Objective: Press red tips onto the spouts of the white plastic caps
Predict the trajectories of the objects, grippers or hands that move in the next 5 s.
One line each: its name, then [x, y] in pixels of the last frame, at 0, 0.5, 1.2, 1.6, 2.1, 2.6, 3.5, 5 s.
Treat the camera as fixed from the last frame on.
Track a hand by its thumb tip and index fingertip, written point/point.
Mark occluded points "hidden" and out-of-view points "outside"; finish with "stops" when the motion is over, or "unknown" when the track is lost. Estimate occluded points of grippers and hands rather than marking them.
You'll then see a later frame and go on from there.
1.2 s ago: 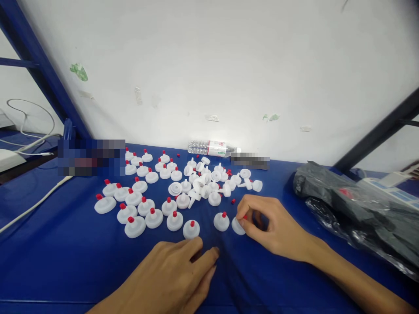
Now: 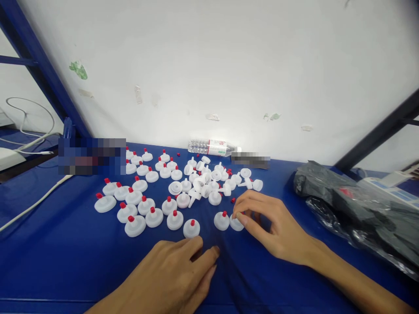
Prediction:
left hand: [204, 262]/[212, 261] [205, 261]/[213, 262] [206, 262]/[214, 259] [205, 263]/[214, 261] [205, 264]/[214, 262] [206, 263]/[215, 260] [198, 259]/[217, 245] [207, 184]/[200, 187]
right hand: [239, 217]/[235, 223] [238, 221]/[233, 225] [237, 221]/[232, 225] [236, 222]/[231, 225] [236, 222]/[232, 228] [235, 222]/[233, 230] [232, 199]/[225, 199] [222, 182]/[218, 165]

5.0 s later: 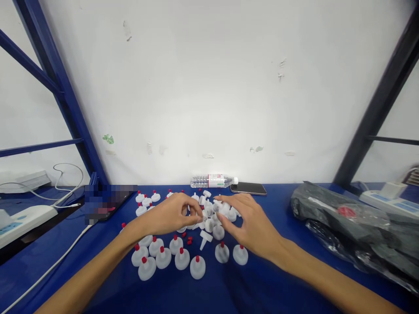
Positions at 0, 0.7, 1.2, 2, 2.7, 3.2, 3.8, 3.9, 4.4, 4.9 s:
white plastic spout cap: [223, 209] [222, 217] [218, 217] [219, 217] [168, 221] [168, 222] hidden hidden hidden hidden
small red tip: [191, 238] [192, 238] [208, 209] [214, 210] hidden hidden hidden hidden hidden hidden
left hand: [208, 219]/[203, 222] [192, 238]/[194, 242] [211, 209]/[212, 211] [215, 211]/[218, 214] [170, 218]/[166, 223] [167, 218]/[166, 223] [186, 218]/[183, 217] [189, 224]/[186, 222] [206, 210]/[201, 217] [199, 231]/[196, 239]
right hand: [220, 215]/[215, 200] [220, 220]/[213, 206] [220, 222]/[212, 200] [218, 223]/[213, 201] [222, 221]/[211, 202] [221, 222]/[210, 211] [220, 224]/[210, 216] [220, 225]/[210, 216] [212, 233]/[207, 207] [217, 225]/[210, 206]

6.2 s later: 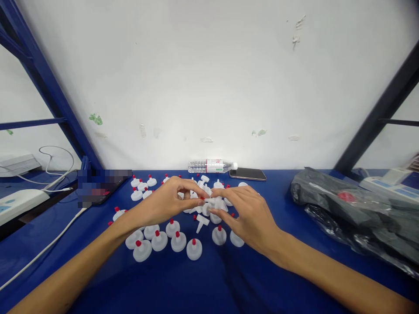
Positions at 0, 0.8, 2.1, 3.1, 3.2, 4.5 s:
white plastic spout cap: [213, 205] [176, 200] hidden hidden hidden hidden
small red tip: [206, 200] [177, 189] hidden hidden hidden hidden
small red tip: [195, 217] [195, 217] [195, 217] [195, 217] [195, 217] [211, 200]
left hand: [207, 201]/[212, 201] [177, 195]/[174, 200] [188, 198]/[183, 203] [192, 217]/[196, 220] [193, 219]/[197, 220] [210, 201]/[213, 202]
right hand: [213, 209]/[212, 199] [220, 203]/[215, 184] [218, 208]/[209, 208] [213, 211]/[210, 198] [213, 211]/[210, 198] [214, 211]/[211, 188]

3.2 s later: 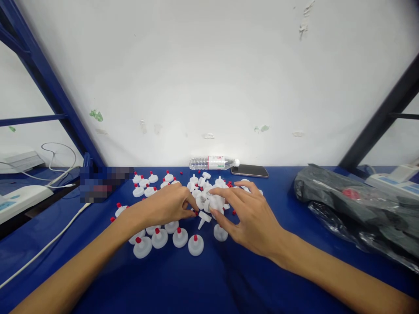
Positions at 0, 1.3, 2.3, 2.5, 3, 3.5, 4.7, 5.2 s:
white plastic spout cap: [217, 203] [217, 204] [188, 204] [187, 204] [188, 205] hidden hidden hidden
white plastic spout cap: hidden hidden hidden hidden hidden [198, 199] [207, 191] [204, 194]
small red tip: [196, 213] [213, 197] hidden hidden hidden hidden hidden hidden
small red tip: [234, 212] [234, 212] [234, 212] [234, 212] [234, 212] hidden [232, 211] [218, 194]
left hand: [194, 215]/[199, 216] [211, 197]/[214, 198] [187, 196]/[185, 202] [188, 197]/[186, 203] [190, 199]/[186, 205] [197, 194]/[197, 197] [206, 196]/[212, 183] [202, 199]/[208, 192]
right hand: [215, 208]/[211, 195] [215, 207]/[213, 184] [222, 202]/[213, 186] [223, 203]/[213, 190] [229, 190]/[219, 179] [223, 205]/[222, 195] [235, 212]/[234, 212] [221, 194]/[218, 197]

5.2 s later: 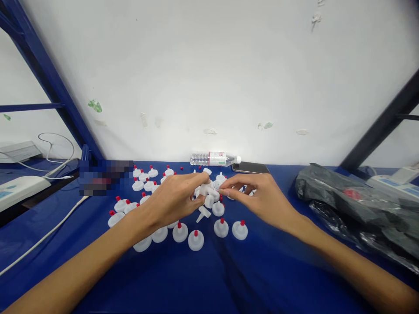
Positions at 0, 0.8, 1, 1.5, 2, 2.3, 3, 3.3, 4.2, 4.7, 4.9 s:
white plastic spout cap: [206, 189] [209, 189] [208, 188] [214, 192] [217, 193] [233, 193] [247, 209] stops
white plastic spout cap: hidden hidden hidden hidden hidden hidden [209, 199] [209, 198] [207, 188] stops
small red tip: [220, 190] [223, 183] [223, 183] [220, 188] [223, 186] [236, 185] [251, 203] hidden hidden hidden hidden
left hand: [203, 194]/[209, 187] [211, 194]/[211, 184] [210, 192]/[212, 181] [209, 193]/[215, 187] [218, 200]/[219, 185] [199, 183]/[206, 181] [200, 199]/[206, 201] [203, 200]/[205, 204] [212, 192]/[213, 175] [209, 188]/[212, 174] [207, 190]/[209, 175]
right hand: [223, 190]/[220, 193] [226, 183]/[224, 186] [226, 184]/[223, 185] [221, 188]/[219, 189] [223, 186]/[221, 193] [238, 186]/[240, 190] [240, 186]/[249, 191] [234, 188]/[234, 190] [230, 183]/[225, 182] [225, 206]/[223, 208] [227, 199]/[225, 199]

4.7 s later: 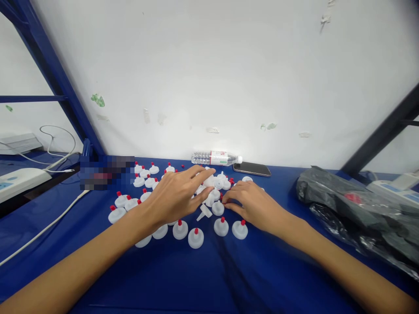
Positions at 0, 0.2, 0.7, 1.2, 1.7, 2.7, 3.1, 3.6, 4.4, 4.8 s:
white plastic spout cap: [208, 185] [206, 186] [205, 189] [215, 193] [215, 193] [214, 195] [213, 193] [213, 191] [214, 193] [236, 186]
small red tip: [222, 197] [222, 196] [224, 182] [222, 195] [222, 198] [220, 199] [220, 197] [222, 195] [221, 189] [238, 180]
left hand: [210, 187]/[214, 172] [208, 188]/[211, 174] [207, 195]/[211, 179] [209, 197]/[219, 187] [205, 197]/[226, 190] [204, 196]/[216, 192] [205, 194]/[220, 188] [210, 196]/[216, 181] [217, 206]/[220, 181] [197, 182]/[206, 175]
right hand: [225, 205]/[223, 207] [227, 198]/[225, 198] [228, 184]/[222, 183] [224, 196]/[218, 176] [221, 202]/[214, 180] [221, 204]/[215, 174] [223, 201]/[216, 178] [224, 193]/[219, 177] [224, 189]/[219, 193] [239, 181]/[238, 185]

